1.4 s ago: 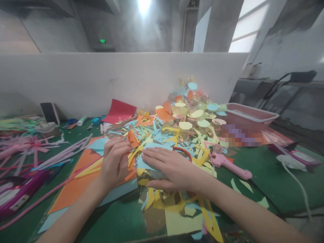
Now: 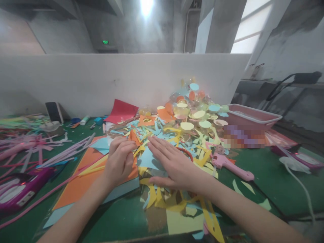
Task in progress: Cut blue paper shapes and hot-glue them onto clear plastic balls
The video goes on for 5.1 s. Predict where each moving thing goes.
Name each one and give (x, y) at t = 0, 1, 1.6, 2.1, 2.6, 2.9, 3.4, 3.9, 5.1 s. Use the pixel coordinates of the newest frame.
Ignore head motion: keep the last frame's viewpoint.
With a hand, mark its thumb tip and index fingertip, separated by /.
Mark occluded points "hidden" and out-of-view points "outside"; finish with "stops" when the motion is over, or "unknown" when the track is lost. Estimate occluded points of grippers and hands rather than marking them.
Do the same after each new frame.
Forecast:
light blue paper glued to a clear plastic ball: (152, 157) (152, 157) (152, 157) (152, 157) (152, 157) (152, 157) (156, 160) (140, 144) (121, 133)
scissors with yellow and red handles: (179, 153) (179, 153) (179, 153) (179, 153) (179, 153) (179, 153) (179, 153) (179, 153) (162, 142)
left hand: (129, 152)/(138, 149) (132, 152)/(141, 147) (132, 152)/(141, 148) (133, 152)/(141, 147) (133, 152)/(141, 148) (136, 141)/(143, 149) (154, 155)/(156, 153) (144, 143)/(144, 138) (125, 134)/(126, 134)
right hand: (148, 184)/(146, 146) (148, 177)/(146, 153) (147, 183)/(144, 158) (147, 182)/(144, 155) (147, 182)/(144, 157) (163, 158)/(152, 144) (173, 138)/(166, 138) (177, 136)/(176, 142) (170, 151)/(174, 150)

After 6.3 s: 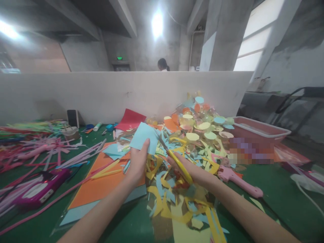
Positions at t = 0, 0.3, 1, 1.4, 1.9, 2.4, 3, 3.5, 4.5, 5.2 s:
light blue paper glued to a clear plastic ball: (145, 138) (145, 138) (147, 139) (147, 140) (147, 140) (148, 139) (149, 141) (152, 143) (148, 141) (148, 141)
left hand: (150, 139)/(148, 136) (149, 140)/(148, 138) (150, 141)/(147, 139) (150, 141)/(146, 137) (149, 142)/(148, 139) (150, 142)/(149, 139) (152, 142)/(152, 141) (155, 145)/(155, 143) (150, 142)/(150, 144) (153, 143)/(152, 144)

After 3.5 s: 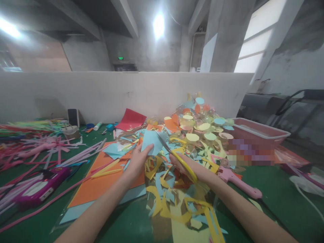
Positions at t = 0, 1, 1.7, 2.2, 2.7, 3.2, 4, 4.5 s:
left hand: (155, 144)/(155, 143) (150, 142)/(150, 144) (153, 143)/(152, 144) (153, 143)/(153, 144) (151, 142)/(148, 143) (152, 142)/(149, 146) stops
right hand: (167, 159)/(174, 167) (168, 158)/(175, 163) (166, 160)/(175, 165) (166, 161)/(176, 165) (166, 161)/(178, 165) (166, 159)/(179, 164) (165, 160)/(178, 167) (166, 165)/(174, 166)

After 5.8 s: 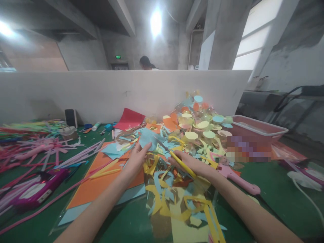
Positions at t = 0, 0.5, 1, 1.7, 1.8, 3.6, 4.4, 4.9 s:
light blue paper glued to a clear plastic ball: (147, 139) (148, 137) (148, 137) (151, 141) (152, 141) (153, 138) (157, 134) (156, 135)
scissors with yellow and red handles: (172, 154) (173, 151) (173, 151) (173, 150) (173, 150) (175, 149) (178, 145) (177, 145)
left hand: (153, 143)/(149, 146) (151, 142)/(151, 143) (152, 142)/(152, 145) (153, 144)/(153, 148) (153, 144)/(153, 147) (144, 143)/(144, 139) (150, 142)/(146, 140) (149, 141)/(149, 142)
right hand: (165, 163)/(175, 163) (166, 158)/(181, 161) (166, 160)/(179, 164) (166, 155)/(183, 163) (166, 155)/(182, 163) (168, 156)/(183, 159) (171, 150)/(184, 158) (170, 151)/(184, 158)

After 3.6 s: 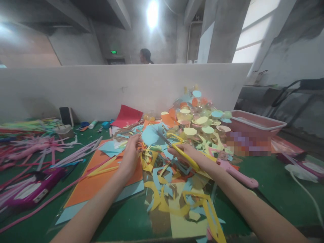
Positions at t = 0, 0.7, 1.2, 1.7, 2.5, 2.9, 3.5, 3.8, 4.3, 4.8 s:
light blue paper glued to a clear plastic ball: (150, 135) (154, 130) (153, 132) (152, 135) (151, 140) stops
right hand: (166, 152)/(181, 155) (169, 146)/(182, 154) (168, 147)/(182, 154) (165, 155)/(177, 158) (165, 154)/(179, 160) (169, 147)/(185, 155) (166, 158)/(177, 162) (165, 153)/(182, 162) (167, 150)/(185, 163) (166, 153)/(176, 157)

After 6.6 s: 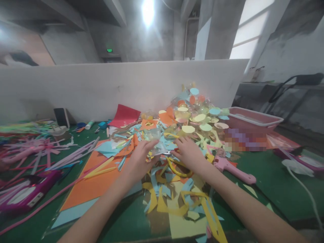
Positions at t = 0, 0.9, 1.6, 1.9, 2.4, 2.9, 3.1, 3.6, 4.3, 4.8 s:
light blue paper glued to a clear plastic ball: (154, 142) (157, 144) (160, 147) (160, 149) (160, 152) (160, 151) (160, 152) (160, 154) (160, 156) (160, 157)
left hand: (156, 154)/(159, 141) (154, 153)/(155, 143) (156, 152)/(158, 146) (157, 152)/(159, 148) (156, 152)/(160, 148) (156, 151)/(160, 148) (157, 153)/(160, 148) stops
right hand: (172, 152)/(174, 148) (164, 153)/(170, 156) (163, 155)/(171, 158) (162, 154)/(172, 159) (163, 153)/(172, 160) (162, 152)/(174, 157) (163, 155)/(171, 158) stops

